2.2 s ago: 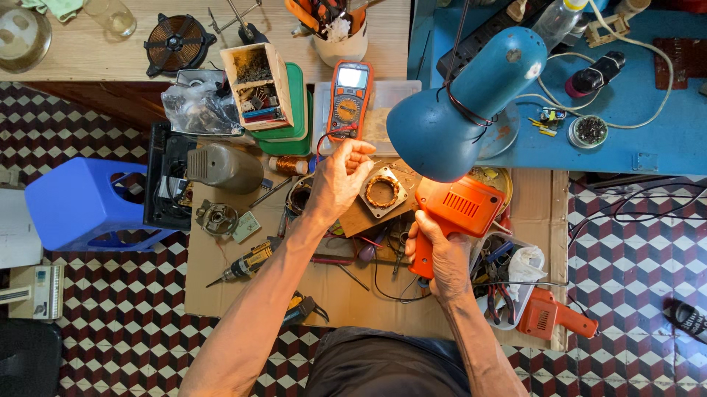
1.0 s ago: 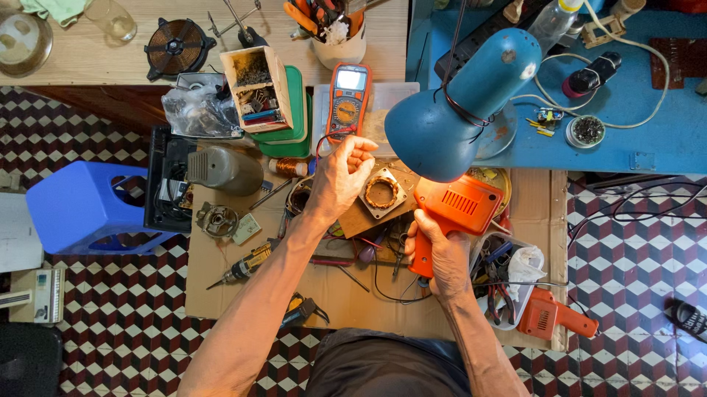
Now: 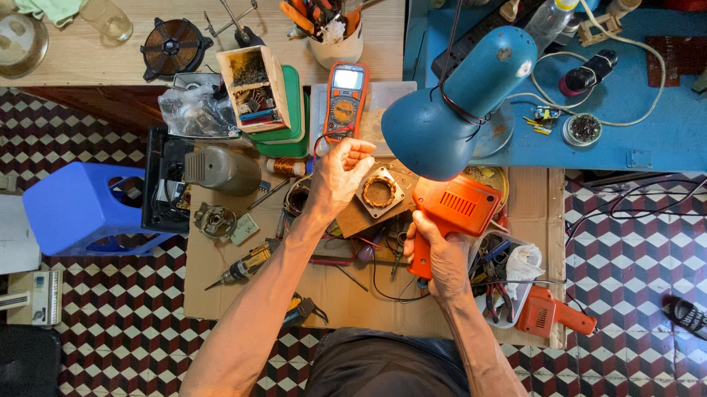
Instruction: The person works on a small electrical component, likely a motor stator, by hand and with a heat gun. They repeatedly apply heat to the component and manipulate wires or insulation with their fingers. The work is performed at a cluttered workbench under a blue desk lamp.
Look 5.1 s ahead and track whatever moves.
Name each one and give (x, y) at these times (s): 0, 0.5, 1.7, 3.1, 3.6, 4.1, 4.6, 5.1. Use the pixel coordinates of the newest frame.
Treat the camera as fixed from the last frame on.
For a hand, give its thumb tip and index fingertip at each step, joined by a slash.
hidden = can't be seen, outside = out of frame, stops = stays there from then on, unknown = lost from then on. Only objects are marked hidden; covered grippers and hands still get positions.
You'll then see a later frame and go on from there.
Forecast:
orange soldering gun: (451, 211) (454, 209) (450, 210) (453, 214) (461, 231) (623, 326) (650, 294) (512, 296)
left hand: (371, 160)/(370, 150) (371, 164)/(372, 151) (368, 165)/(367, 156) (358, 159)/(357, 151) (322, 182)/(312, 162) (464, 288)/(467, 264) (497, 246)/(498, 241) (369, 173)/(368, 156)
right hand: (418, 216)/(417, 217) (421, 215)/(417, 218) (415, 215)/(412, 226) (418, 218)/(420, 211) (429, 235)/(431, 225) (567, 320)/(591, 316) (578, 295)/(599, 279) (479, 306)/(498, 288)

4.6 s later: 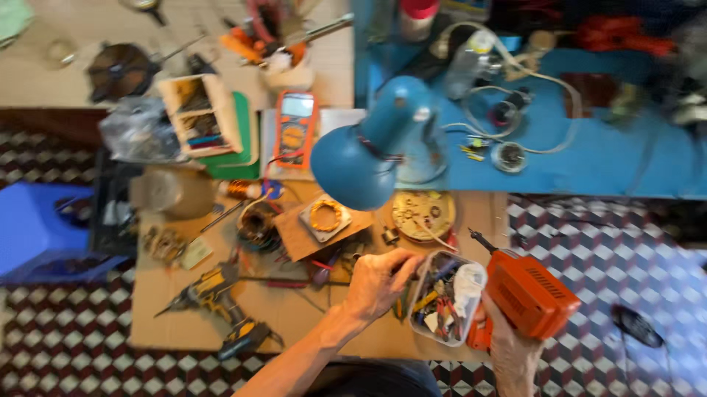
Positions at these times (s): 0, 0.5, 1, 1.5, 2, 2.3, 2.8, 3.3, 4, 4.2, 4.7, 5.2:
orange soldering gun: (528, 294) (434, 303) (389, 300) (493, 229) (550, 171) (550, 165) (540, 173) stops
square motor stator with copper windings: (325, 217) (325, 217) (328, 219) (317, 216) (314, 214) (317, 219) (312, 225) stops
left hand: (411, 260)/(415, 254) (301, 194)/(301, 178) (319, 190)/(327, 185) (305, 186)/(320, 183) (303, 177)/(311, 172) (297, 192)/(304, 180) (306, 206)/(305, 194) (307, 203)/(307, 197) (306, 208)/(305, 203) (306, 208)/(307, 203) (308, 216)/(307, 201) (305, 211)/(306, 207)
right hand: (484, 299)/(500, 284) (402, 316)/(416, 297) (382, 316)/(411, 299) (490, 251)/(519, 244) (547, 193)/(577, 186) (548, 188)/(585, 171) (334, 228)/(342, 220) (311, 207)/(315, 201) (315, 200)/(317, 200) (312, 202)/(315, 198) (321, 201)/(323, 202) (328, 202)/(329, 203)

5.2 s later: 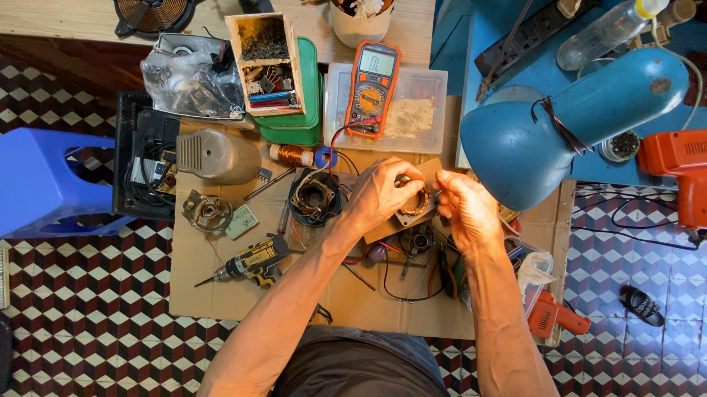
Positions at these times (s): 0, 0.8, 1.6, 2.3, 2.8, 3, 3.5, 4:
left hand: (420, 185)/(417, 179) (412, 171)/(414, 168) (414, 191)/(415, 172) (419, 177)/(417, 172) (422, 170)/(418, 166) (423, 167)/(419, 163) (430, 165)/(426, 160) (432, 160)/(427, 158)
right hand: (445, 176)/(442, 176) (445, 181)/(441, 181) (442, 172)/(438, 174) (487, 217)/(479, 212) (478, 287)/(470, 280) (471, 292)/(463, 287) stops

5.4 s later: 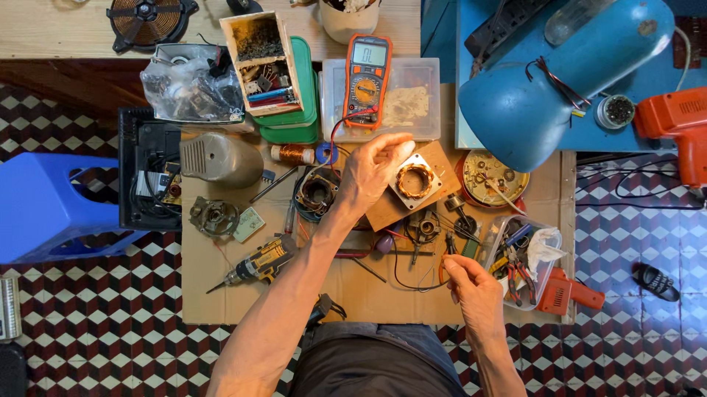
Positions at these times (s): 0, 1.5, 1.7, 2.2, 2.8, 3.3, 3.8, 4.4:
left hand: (406, 148)/(408, 140) (423, 204)/(380, 163) (413, 201)/(374, 168) (395, 145)/(393, 148) (404, 150)/(405, 152) (390, 162)/(391, 164) (390, 149)/(392, 153) (384, 139)/(389, 144)
right hand: (450, 263)/(443, 259) (484, 243)/(474, 240) (482, 237)/(470, 235) (458, 239)/(450, 241) (451, 237)/(444, 241) (451, 237)/(445, 239) (454, 235)/(447, 236) (457, 234)/(449, 235)

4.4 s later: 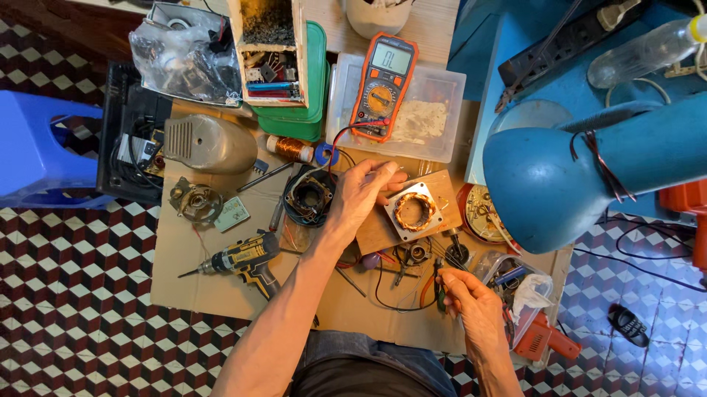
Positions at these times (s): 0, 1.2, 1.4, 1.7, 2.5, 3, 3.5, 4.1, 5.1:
left hand: (390, 167)/(394, 169) (386, 166)/(384, 158) (383, 169)/(377, 158) (418, 184)/(408, 165) (418, 169)/(413, 160) (430, 185)/(431, 176) (428, 183)/(427, 176) (427, 177)/(425, 170) (430, 177)/(427, 170)
right hand: (449, 276)/(440, 272) (457, 279)/(445, 275) (458, 281)/(448, 275) (463, 282)/(452, 276) (471, 284)/(458, 277) (460, 199)/(460, 190) (447, 176)/(443, 178) stops

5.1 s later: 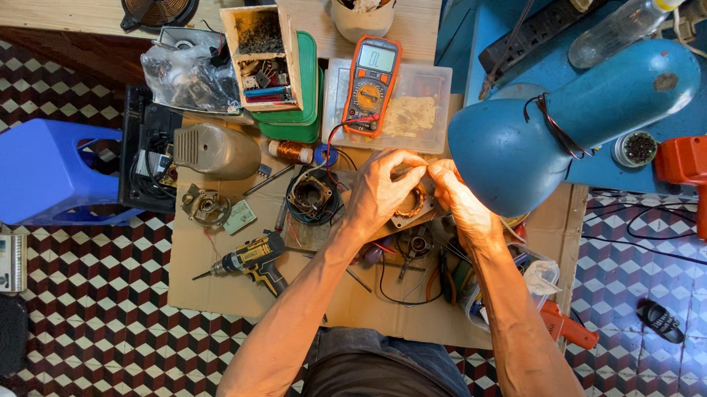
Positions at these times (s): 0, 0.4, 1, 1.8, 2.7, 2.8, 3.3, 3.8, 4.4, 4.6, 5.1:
orange soldering gun: (685, 167) (685, 167) (685, 167) (685, 167) (613, 334) (555, 317) (475, 252) (470, 251) stops
square motor stator with copper windings: (409, 202) (409, 202) (408, 200) (394, 202) (391, 195) (392, 194) (384, 196) stops
left hand: (422, 169)/(418, 163) (420, 170)/(416, 164) (417, 171)/(412, 166) (401, 172)/(393, 165) (392, 168)/(392, 164) (394, 170)/(393, 164) (385, 171)/(386, 167) (395, 173)/(391, 169) stops
right hand: (435, 169)/(434, 173) (434, 169)/(433, 171) (435, 167)/(431, 171) outside (550, 309)/(559, 299) (497, 301)/(510, 290) (430, 248)/(431, 245) (423, 243)/(425, 241) (421, 237)/(425, 229) stops

